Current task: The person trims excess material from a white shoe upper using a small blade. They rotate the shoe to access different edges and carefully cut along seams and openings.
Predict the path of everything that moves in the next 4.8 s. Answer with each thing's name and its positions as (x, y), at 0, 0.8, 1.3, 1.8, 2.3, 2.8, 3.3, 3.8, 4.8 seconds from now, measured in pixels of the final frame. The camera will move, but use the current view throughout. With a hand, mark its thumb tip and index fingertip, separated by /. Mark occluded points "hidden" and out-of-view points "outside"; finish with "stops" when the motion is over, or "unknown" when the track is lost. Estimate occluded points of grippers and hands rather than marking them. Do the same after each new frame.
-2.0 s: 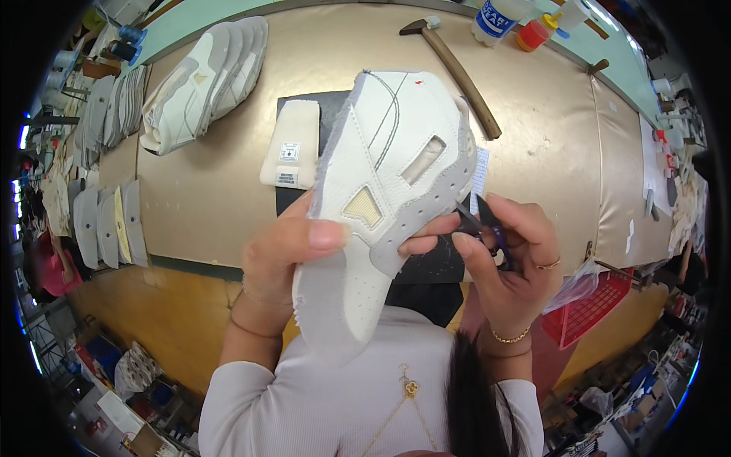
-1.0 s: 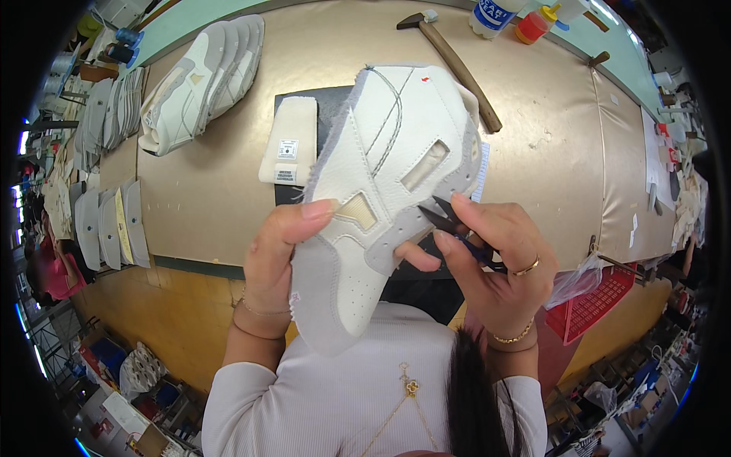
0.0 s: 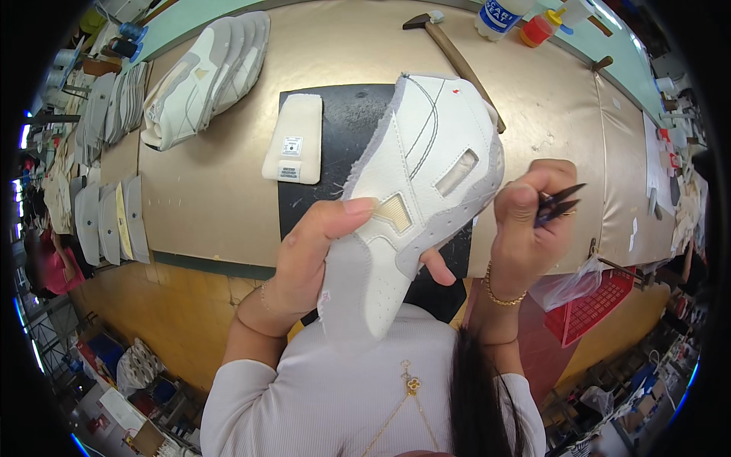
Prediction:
white and grey shoe upper: (409, 194) (403, 186) (386, 201) (373, 187) (388, 188) (363, 178) (374, 185) (387, 191) (393, 210)
black thread snips: (554, 206) (499, 243) (576, 219) (503, 224) (461, 222) (480, 239) (450, 228) (441, 222) (521, 250)
left hand: (354, 197)/(437, 206) (350, 200)/(429, 201) (323, 192)/(401, 205) (295, 180)/(398, 172) (331, 204)/(418, 207) (290, 174)/(391, 171) (298, 175)/(383, 166) (318, 179)/(398, 177) (336, 219)/(414, 204)
right hand: (497, 180)/(509, 185) (448, 218)/(462, 212) (547, 191)/(546, 192) (447, 205)/(461, 189) (405, 214)/(425, 200) (422, 256)/(443, 215) (428, 246)/(449, 203) (425, 233)/(445, 209) (444, 275)/(491, 220)

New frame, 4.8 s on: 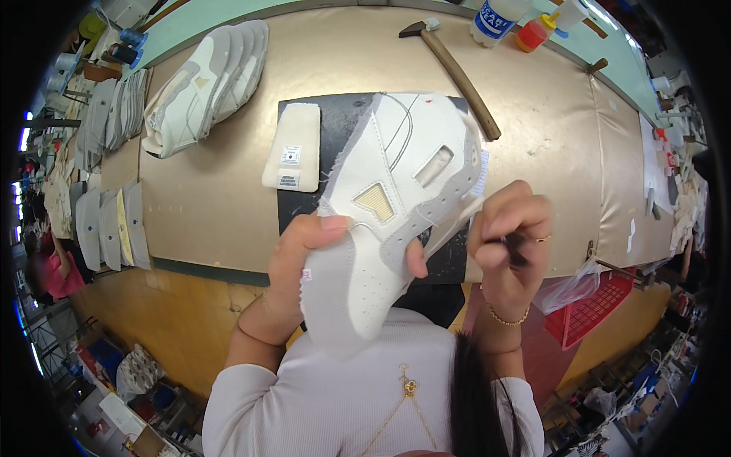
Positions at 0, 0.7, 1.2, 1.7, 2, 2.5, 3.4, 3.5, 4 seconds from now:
white and grey shoe upper: (391, 208) (389, 208) (387, 210) (385, 206) (376, 198) (392, 180) (388, 177) (401, 188) (395, 188)
black thread snips: (515, 247) (478, 212) (460, 223) (475, 222) (543, 191) (446, 212) (445, 206) (484, 177) (448, 228)
left hand: (337, 216)/(411, 204) (335, 197)/(409, 194) (338, 196)/(416, 198) (328, 186)/(406, 176) (319, 180)/(405, 168) (314, 184)/(366, 170) (328, 200)/(373, 191) (337, 203)/(383, 192) (315, 193)/(363, 189)
right hand: (441, 271)/(485, 218) (436, 198)/(452, 194) (437, 203)/(442, 190) (443, 198)/(457, 188) (502, 165)/(512, 162) (433, 221)/(437, 175) (434, 204)/(456, 156) (470, 196)/(488, 144) (436, 237)/(435, 188)

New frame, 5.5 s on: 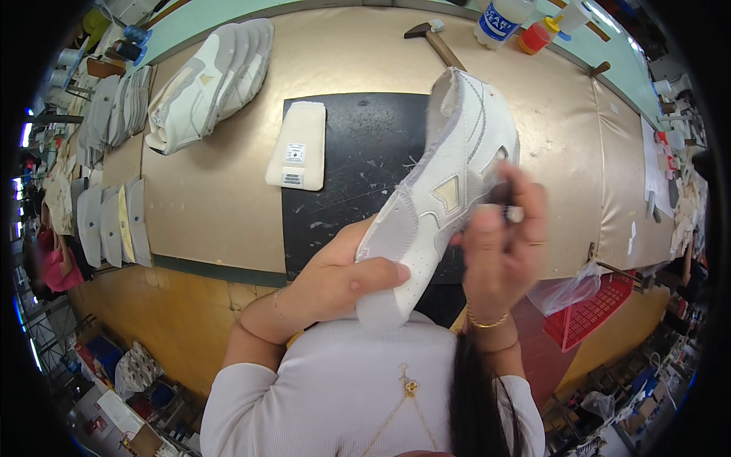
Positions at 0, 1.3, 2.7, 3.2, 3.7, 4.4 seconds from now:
white and grey shoe upper: (440, 197) (422, 195) (404, 181) (395, 167) (396, 166) (399, 178)
black thread snips: (503, 200) (452, 230) (461, 211) (427, 209) (458, 205) (450, 211)
left hand: (398, 265)/(416, 206) (391, 229)/(407, 183) (345, 175)/(374, 160) (294, 214)/(351, 175) (347, 223)/(379, 156) (342, 243)/(380, 157)
right hand: (487, 206)/(511, 158) (459, 244)/(450, 205) (442, 219)/(448, 190) (412, 216)/(417, 187) (439, 208)/(447, 174) (432, 221)/(446, 181)

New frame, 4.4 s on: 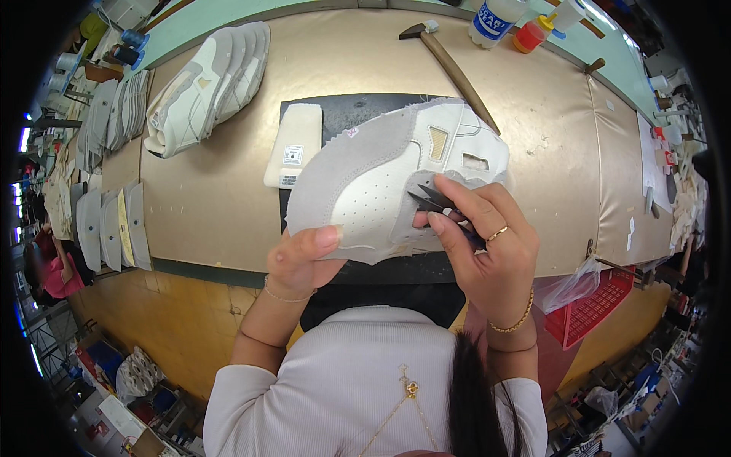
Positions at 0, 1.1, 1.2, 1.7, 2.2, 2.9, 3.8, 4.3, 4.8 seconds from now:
white and grey shoe upper: (394, 177) (397, 178) (399, 178) (397, 183) (411, 190) (408, 154) (394, 185) (394, 202) (401, 194)
black thread snips: (445, 209) (474, 221) (456, 220) (447, 217) (465, 199) (499, 208) hidden hidden hidden
left hand: (338, 242)/(376, 157) (311, 203)/(377, 157) (299, 202)/(365, 163) (281, 210)/(349, 181) (329, 217)/(373, 192) (343, 208)/(385, 154) (378, 206)/(382, 169) (333, 163)/(380, 150) (342, 160)/(394, 144)
right hand: (428, 220)/(441, 179) (457, 222)/(462, 194) (446, 227)/(448, 196) (441, 225)/(442, 194) (437, 199)/(448, 177) (474, 181)/(465, 171) (553, 354)/(564, 348) outside outside

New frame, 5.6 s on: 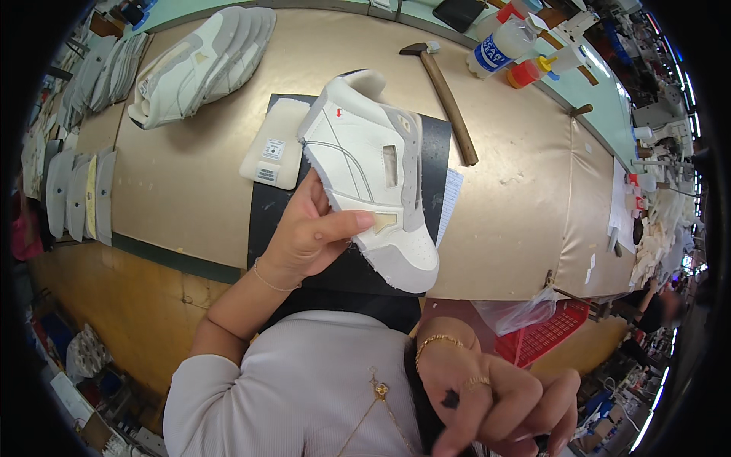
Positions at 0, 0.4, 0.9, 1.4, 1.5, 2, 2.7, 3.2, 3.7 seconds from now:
white and grey shoe upper: (371, 181) (377, 186) (389, 183) (364, 188) (362, 195) (385, 199) (398, 211) (383, 207) (389, 216)
black thread snips: (537, 443) (462, 227) (473, 225) (474, 215) (474, 213) (475, 207) (485, 204) (476, 215) (487, 203)
left hand: (365, 218)/(361, 149) (351, 237)/(360, 154) (387, 258)/(380, 181) (432, 251)/(388, 189) (421, 226)/(389, 186) (427, 191)/(414, 195) (412, 206)/(396, 206) (430, 216)/(409, 191) (390, 233)/(391, 207)
right hand: (506, 446)/(535, 438) (420, 206)/(436, 179) (428, 201)/(441, 179) (409, 194)/(381, 186) (399, 194)/(378, 188) (459, 201)/(444, 195) (464, 193)/(453, 199) (452, 196)/(445, 201) (468, 191)/(456, 196)

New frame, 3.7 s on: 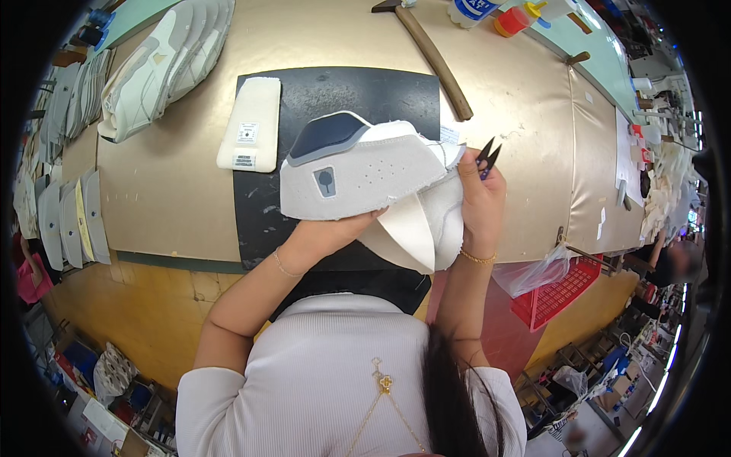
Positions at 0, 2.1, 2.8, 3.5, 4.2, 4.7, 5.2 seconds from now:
white and grey shoe upper: (379, 185) (352, 176) stops
black thread snips: (487, 160) (421, 210) (450, 179) (425, 202) (418, 200) (420, 197) (416, 190)
left hand: (383, 203)/(381, 176) (396, 214)/(393, 175) stops
right hand: (463, 149)/(451, 155) (417, 208)/(418, 200) (433, 185)/(437, 182) (422, 199)/(423, 191) (415, 202)/(420, 191) (413, 199)/(421, 184) (415, 198)/(420, 178)

